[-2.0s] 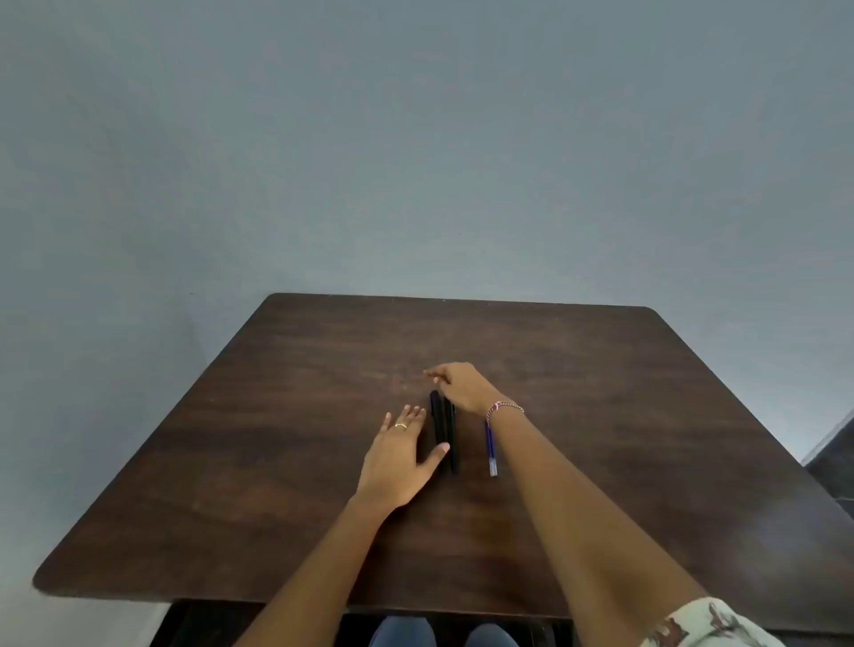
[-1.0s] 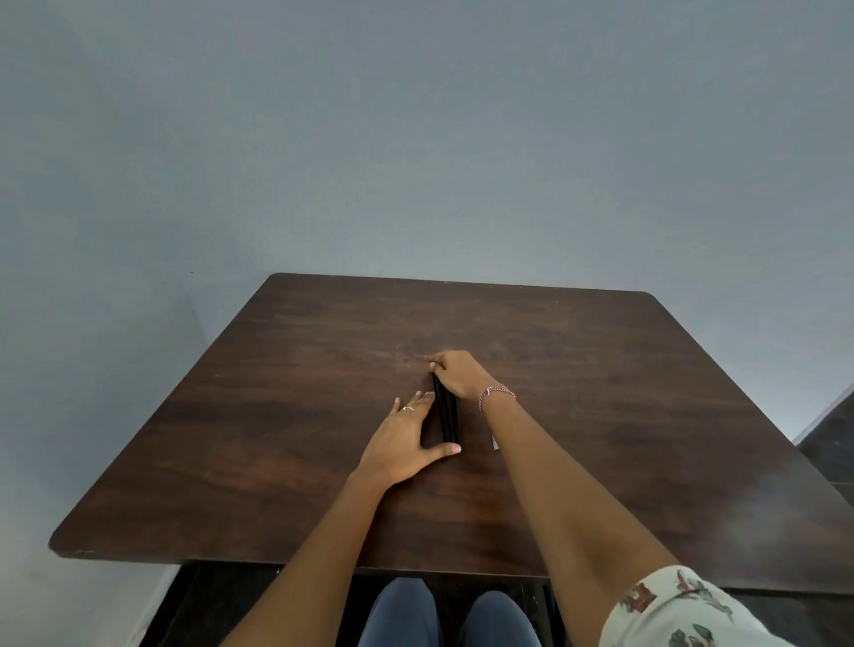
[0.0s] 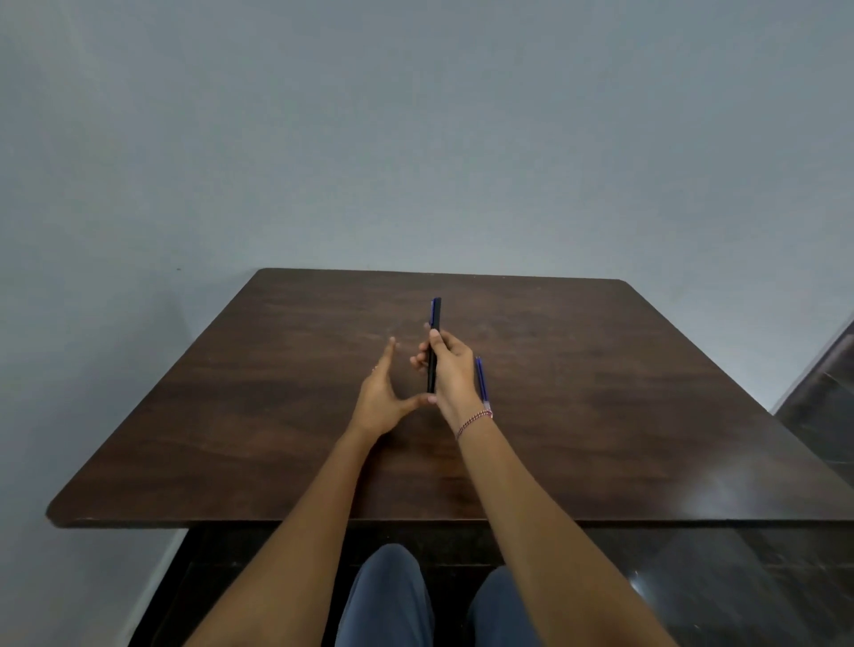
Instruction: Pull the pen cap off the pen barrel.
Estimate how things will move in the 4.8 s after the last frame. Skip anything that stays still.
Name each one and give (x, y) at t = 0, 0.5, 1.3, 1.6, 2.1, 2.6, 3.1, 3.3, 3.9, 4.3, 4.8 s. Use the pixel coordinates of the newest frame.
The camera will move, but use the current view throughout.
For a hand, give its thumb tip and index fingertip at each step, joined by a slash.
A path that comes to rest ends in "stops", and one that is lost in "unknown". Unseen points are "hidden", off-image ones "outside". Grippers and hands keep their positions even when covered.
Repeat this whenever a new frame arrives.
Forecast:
black pen barrel: (432, 365) (405, 402) (407, 405) (406, 404) (406, 401) (401, 400) (395, 397) (393, 395) (385, 405) (398, 397) (408, 388)
black pen cap with blue clip: (436, 313) (396, 350) (391, 348) (390, 344) (391, 344) (392, 342) (396, 337) (386, 332) (369, 337) (378, 340) (387, 348)
blue and black pen tip section: hidden hidden hidden hidden hidden hidden hidden hidden (379, 359) (395, 349) (408, 335)
left hand: (434, 398)/(391, 340) (380, 350)/(398, 356) (395, 347)/(403, 356) (394, 343)/(405, 348) (393, 342)/(408, 342) (384, 354)/(400, 354) (389, 344)/(403, 355) (383, 341)/(394, 349) (372, 344)/(376, 349) (386, 352)/(387, 361) (396, 371)/(400, 375)
right hand: (433, 336)/(424, 331) (400, 370)/(385, 377) (390, 378)/(389, 385) (390, 376)/(389, 388) (397, 372)/(382, 381) (393, 379)/(373, 375) (390, 375)/(373, 377) (387, 377)/(371, 381) (378, 383)/(371, 391) (390, 375)/(382, 384) (402, 367)/(393, 372)

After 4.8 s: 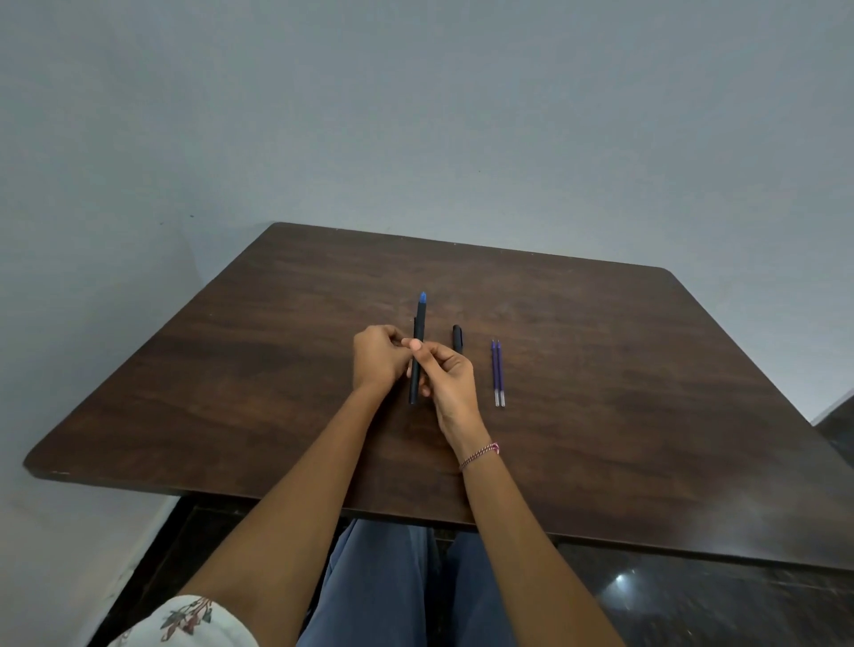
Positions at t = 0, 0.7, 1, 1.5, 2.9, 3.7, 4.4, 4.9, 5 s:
black pen barrel: (415, 368) (414, 368) (408, 374) (401, 386) stops
black pen cap with blue clip: (397, 320) (409, 332) (410, 339) (411, 352) stops
blue and black pen tip section: (422, 308) (421, 308) (405, 313) (394, 332) (400, 328) (397, 328) stops
left hand: (406, 345)/(410, 350) (409, 342)/(411, 347) (395, 317)/(401, 318) (392, 316)/(410, 310) (398, 325)/(416, 313) (389, 319)/(407, 315) (387, 324)/(404, 312) stops
right hand: (411, 343)/(402, 346) (410, 344)/(403, 344) (400, 349)/(393, 352) (389, 363)/(388, 357) (394, 374)/(388, 366) (388, 376)/(389, 368) stops

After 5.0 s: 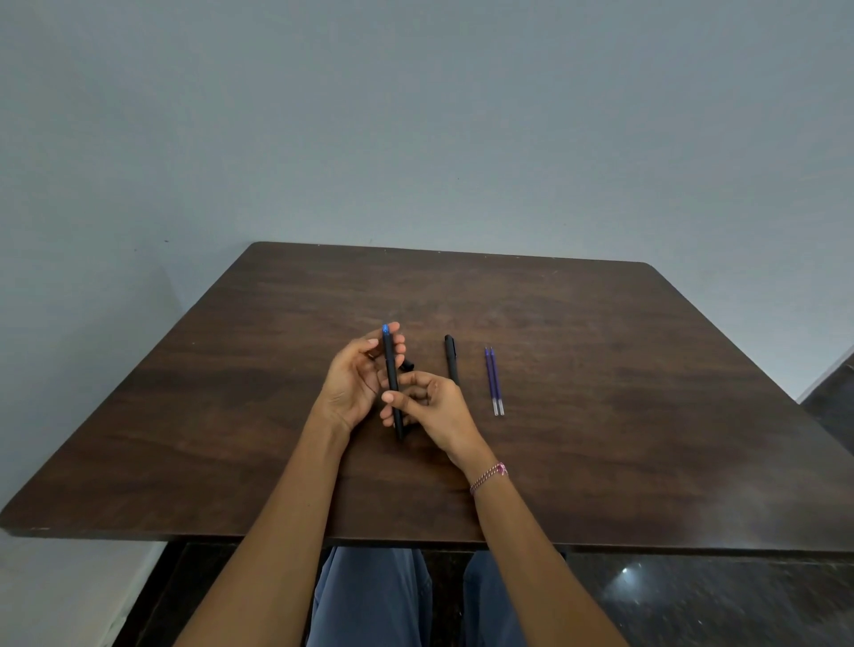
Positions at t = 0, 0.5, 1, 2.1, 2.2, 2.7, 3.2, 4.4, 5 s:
blue and black pen tip section: (387, 341) (386, 340) (388, 338) (385, 337) (382, 339) (388, 336) (387, 336) (381, 334) (367, 328)
left hand: (377, 340)/(396, 328) (380, 338)/(396, 327) (376, 340)/(397, 329) (378, 334)/(390, 321) (373, 335)/(391, 322) (382, 336)/(391, 319) (390, 341)/(388, 316) (379, 336)/(380, 314) (367, 328)/(361, 308)
right hand: (383, 395)/(384, 384) (383, 394)/(383, 384) (385, 392)/(384, 382) (379, 393)/(386, 370) (378, 393)/(386, 367) (378, 394)/(389, 359) (378, 392)/(390, 353) (374, 394)/(386, 356) (371, 400)/(378, 361)

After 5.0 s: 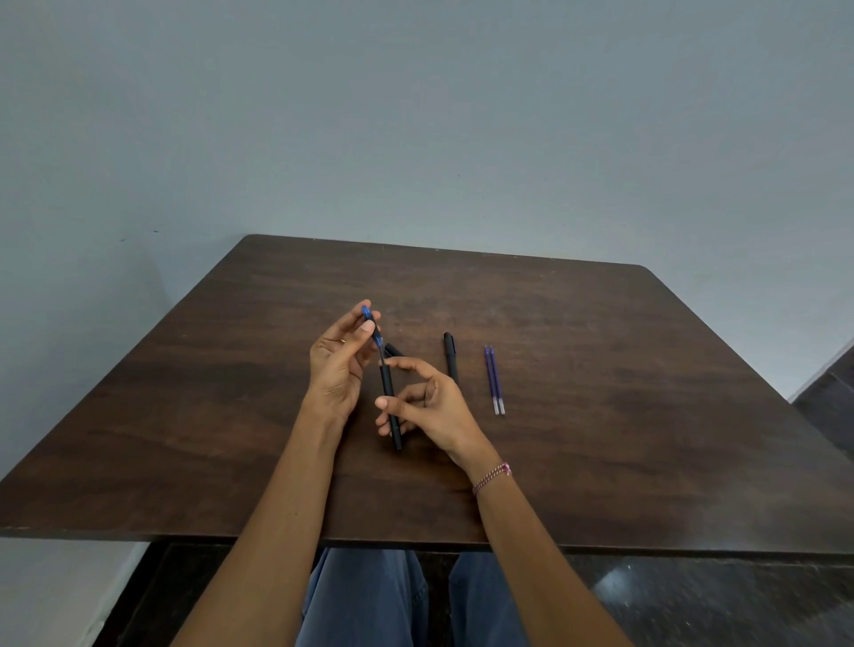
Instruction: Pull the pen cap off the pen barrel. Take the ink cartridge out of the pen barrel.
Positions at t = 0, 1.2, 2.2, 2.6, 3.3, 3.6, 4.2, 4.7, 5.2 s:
black pen barrel: (392, 407) (408, 383) (403, 391) (400, 395) (401, 395) (398, 397) (396, 397) (398, 395) (405, 383)
blue and black pen tip section: (372, 327) (368, 355) hidden hidden (356, 368) stops
dark ink cartridge: (383, 358) (410, 325) (399, 334) (396, 337) (393, 305) (367, 284) (307, 362) (307, 372) (308, 372)
left hand: (372, 327)/(367, 306) (373, 354)/(360, 339) (400, 343)/(397, 328) (395, 321)/(391, 306) (390, 282)/(385, 268) (358, 254)/(351, 243) (324, 337)/(314, 332) (325, 345)/(312, 339) (367, 307)/(364, 301)
right hand: (376, 400)/(383, 360) (392, 386)/(413, 340) (389, 389)/(403, 370) (387, 392)/(400, 373) (387, 394)/(400, 375) (385, 396)/(398, 377) (383, 396)/(396, 377) (384, 392)/(397, 373) (392, 383)/(407, 362)

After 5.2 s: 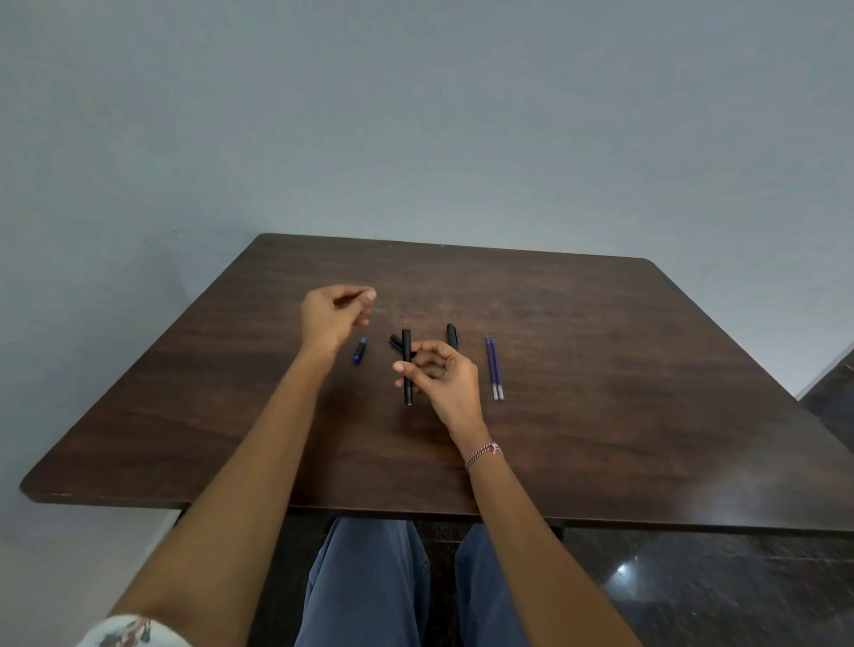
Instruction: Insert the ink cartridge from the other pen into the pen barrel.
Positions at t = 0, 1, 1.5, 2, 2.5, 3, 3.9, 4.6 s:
blue ink cartridge: (496, 367) (496, 367) (496, 367) (508, 367) (513, 367) (472, 290) (440, 294) (419, 326)
left hand: (371, 297)/(369, 291) (410, 340)/(408, 337) (417, 343)/(411, 336) (423, 347)/(417, 338) (426, 352)/(419, 343) (430, 357)/(423, 347) (431, 356)/(424, 346) (424, 351)/(417, 341)
right hand: (394, 366)/(409, 346) (458, 325)/(461, 318) (496, 354)/(504, 349) (511, 359)/(509, 348) (511, 357)/(513, 351) (476, 279)/(480, 271) (443, 292)/(452, 277) (424, 299)/(425, 319)

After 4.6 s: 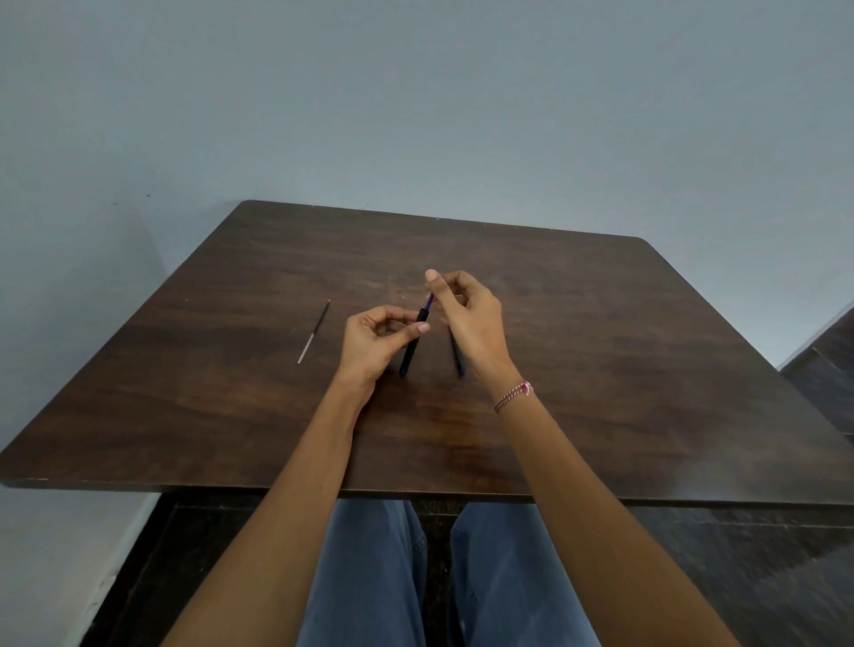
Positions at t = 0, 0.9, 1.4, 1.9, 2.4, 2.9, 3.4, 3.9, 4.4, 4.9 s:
black pen barrel: (412, 343) (393, 331) (350, 318) (350, 319) (364, 322) (443, 357) (464, 382) (465, 383) (460, 380) (457, 378)
blue and black pen tip section: (361, 318) (361, 318) (361, 318) (369, 311) (378, 303) (535, 301) (534, 306) (526, 308) (494, 330) (492, 329)
blue ink cartridge: (430, 302) (399, 279) (331, 264) (332, 267) (347, 268) (455, 299) (497, 334) (500, 334) hidden hidden
left hand: (427, 328)/(420, 317) (397, 312)/(388, 301) (350, 295)/(337, 291) (349, 297)/(337, 293) (364, 299)/(354, 298) (455, 335)/(451, 331) (487, 362)/(481, 357) (489, 362)/(484, 356) (482, 360)/(479, 351) (479, 357)/(476, 347)
right hand: (430, 273)/(429, 294) (420, 231)/(419, 234) (377, 305)/(376, 297) (365, 314)/(365, 323) (372, 306)/(377, 303) (530, 302)/(546, 292) (530, 308)/(545, 295) (520, 312)/(535, 296) (490, 327)/(497, 304) (492, 324)/(495, 307)

